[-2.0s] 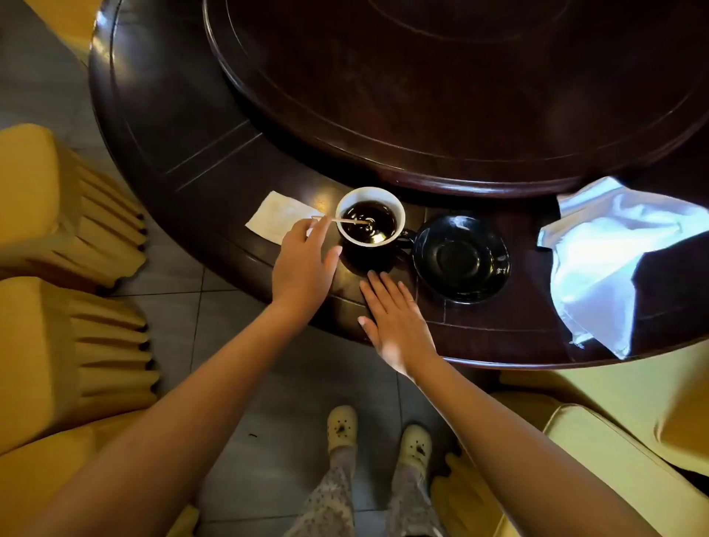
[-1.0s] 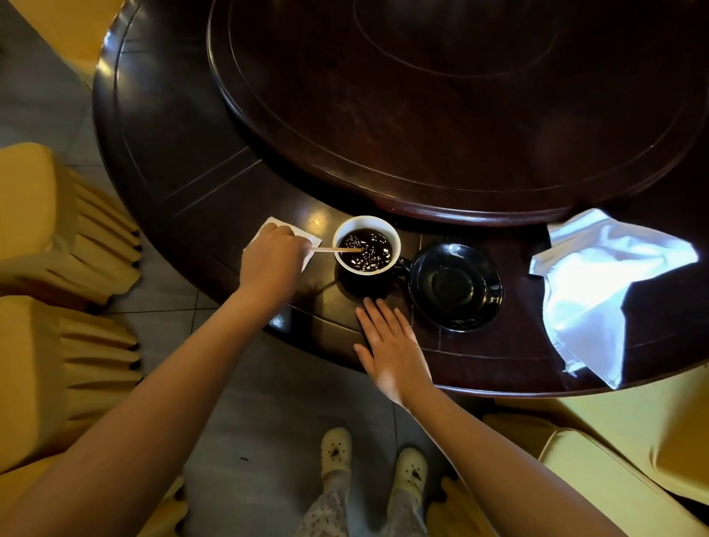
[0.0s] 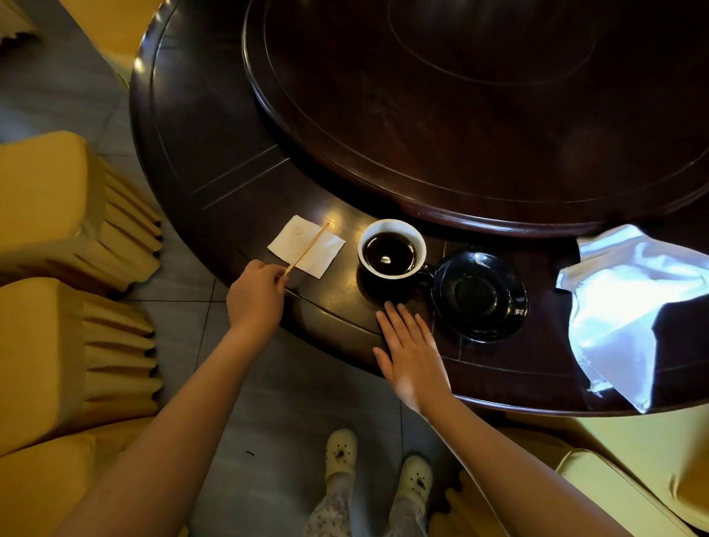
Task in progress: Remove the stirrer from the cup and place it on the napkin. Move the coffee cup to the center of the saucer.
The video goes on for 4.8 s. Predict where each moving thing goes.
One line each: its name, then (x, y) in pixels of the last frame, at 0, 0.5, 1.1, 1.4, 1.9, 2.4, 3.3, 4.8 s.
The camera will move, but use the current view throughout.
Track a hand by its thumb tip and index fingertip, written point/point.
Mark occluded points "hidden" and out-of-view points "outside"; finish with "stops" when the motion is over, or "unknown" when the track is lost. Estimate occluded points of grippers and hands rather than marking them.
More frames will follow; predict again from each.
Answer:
wooden stirrer: (304, 252) (294, 264) (290, 271) stops
black coffee cup with white interior: (392, 256) (392, 256) (392, 256) (392, 256) (392, 255) (392, 255) (474, 265) (487, 287)
left hand: (282, 272)/(279, 265) (277, 286)/(272, 283) (360, 310)/(347, 282) (364, 316)/(349, 285) stops
right hand: (377, 348)/(384, 315) (377, 346)/(383, 314) (377, 347)/(382, 314) (390, 317)/(386, 307) (422, 272)/(428, 267) (416, 273)/(422, 278) (507, 279)/(508, 283) (527, 302)/(516, 295)

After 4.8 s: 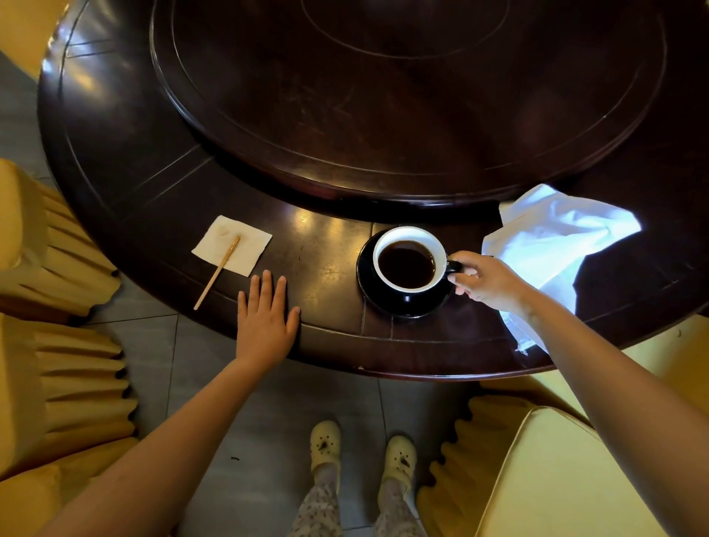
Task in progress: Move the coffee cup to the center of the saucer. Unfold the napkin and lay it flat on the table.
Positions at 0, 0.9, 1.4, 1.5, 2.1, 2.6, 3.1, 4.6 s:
white cloth napkin: (548, 249) (554, 248) (585, 256) (589, 257) (658, 306) (691, 252) (695, 205) outside
left hand: (296, 303)/(278, 275) (418, 363)/(410, 336) (642, 342)/(636, 303) (638, 317)/(636, 294) outside outside outside outside
right hand: (449, 273)/(439, 267) (536, 315)/(532, 320) (623, 280)/(611, 285) (628, 274)/(619, 283) outside outside outside outside

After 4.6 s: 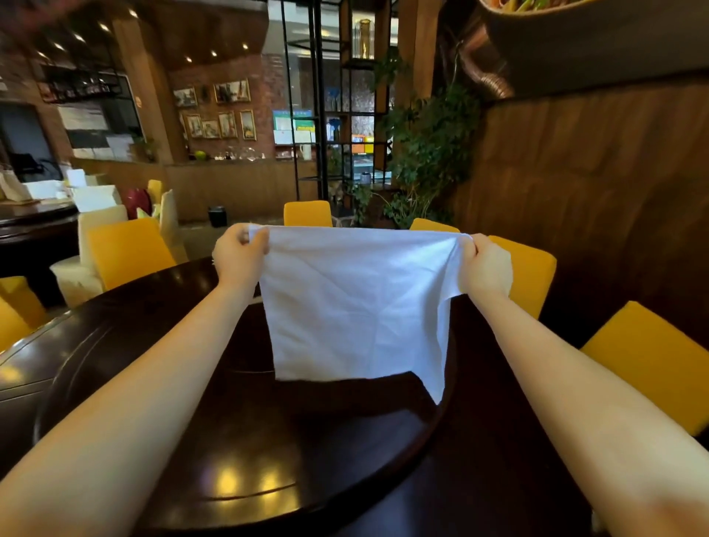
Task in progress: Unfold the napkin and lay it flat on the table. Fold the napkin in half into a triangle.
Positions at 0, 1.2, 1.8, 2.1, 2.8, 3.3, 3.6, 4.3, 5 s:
white cloth napkin: (358, 304) (413, 521) outside (414, 533) (415, 531) outside (409, 525) (399, 510) outside
left hand: (262, 230)/(267, 240) outside outside outside outside outside/(372, 529) (347, 466)/(329, 438) (329, 469)/(305, 442) (295, 478)/(288, 451)
right hand: (470, 237)/(468, 260) outside outside outside outside/(397, 518) (447, 478)/(450, 450) (446, 441)/(456, 425) (433, 399)/(446, 383) outside

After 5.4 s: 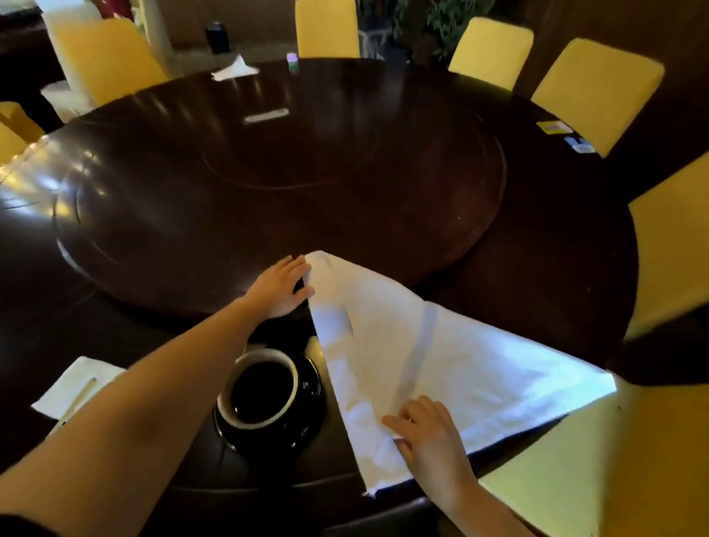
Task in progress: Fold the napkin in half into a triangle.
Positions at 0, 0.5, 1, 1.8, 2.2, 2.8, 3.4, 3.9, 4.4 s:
white cloth napkin: (427, 365) (418, 378) (413, 375) (413, 372) (413, 375) (411, 372) (463, 376) (465, 384) (466, 383)
left hand: (314, 287)/(309, 259) (313, 287)/(303, 257) (313, 287)/(303, 260) (414, 441)/(402, 403) (414, 445)/(406, 401) (420, 445)/(408, 403) (516, 381)/(499, 351) (455, 341)/(436, 306) (454, 342)/(437, 306)
right hand: (395, 460)/(386, 434) (380, 500)/(372, 469) (348, 489)/(360, 463) (450, 418)/(466, 383) (429, 367)/(429, 329) (489, 340)/(493, 333) (539, 329)/(532, 325) (537, 327)/(541, 328) (502, 327)/(499, 307)

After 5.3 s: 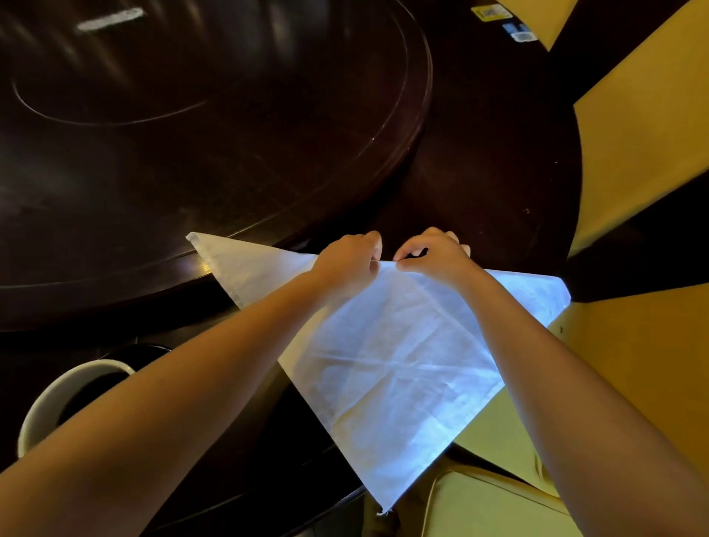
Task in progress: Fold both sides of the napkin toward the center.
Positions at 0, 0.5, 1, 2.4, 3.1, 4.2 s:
white cloth napkin: (388, 349) (394, 353) (409, 358) stops
left hand: (373, 257)/(372, 255) (350, 286)/(362, 277) (372, 367)/(377, 348) (385, 520)/(414, 424) (371, 385)/(385, 333) (398, 342)/(402, 306)

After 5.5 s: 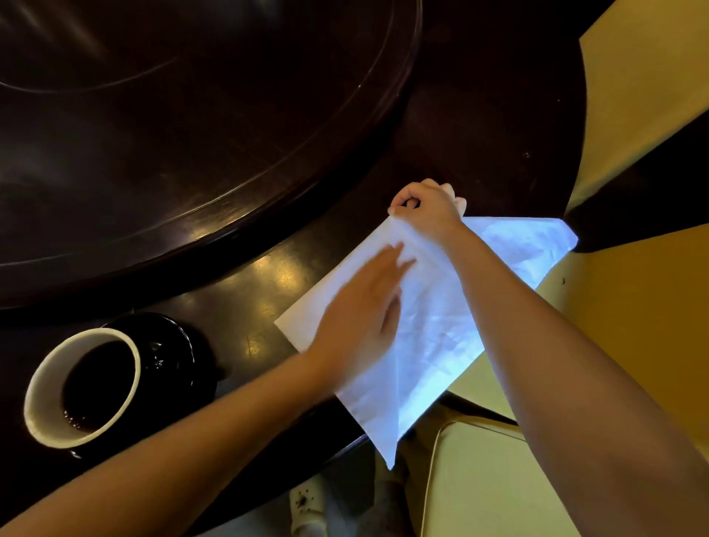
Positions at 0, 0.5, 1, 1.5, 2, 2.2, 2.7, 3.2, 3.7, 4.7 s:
white cloth napkin: (410, 312) (407, 314) (405, 314) (398, 330) (395, 331) (394, 331) (394, 333) (394, 331) (397, 333) (385, 291)
left hand: (417, 285)/(407, 256) (390, 239)/(385, 229) (388, 239)/(384, 230) (389, 238)/(385, 227) (385, 237)/(387, 211) (385, 232)/(387, 211) (394, 247)/(398, 229) (401, 255)/(400, 227) (400, 254)/(400, 225) (372, 189)/(372, 192)
right hand: (392, 202)/(391, 206) (451, 218)/(447, 210) (494, 227)/(495, 226) (441, 315)/(436, 301) (404, 331)/(412, 319) (386, 338)/(402, 321) (394, 303)/(397, 256) (414, 365)/(408, 318) (435, 405)/(441, 394) (388, 373)/(409, 371)

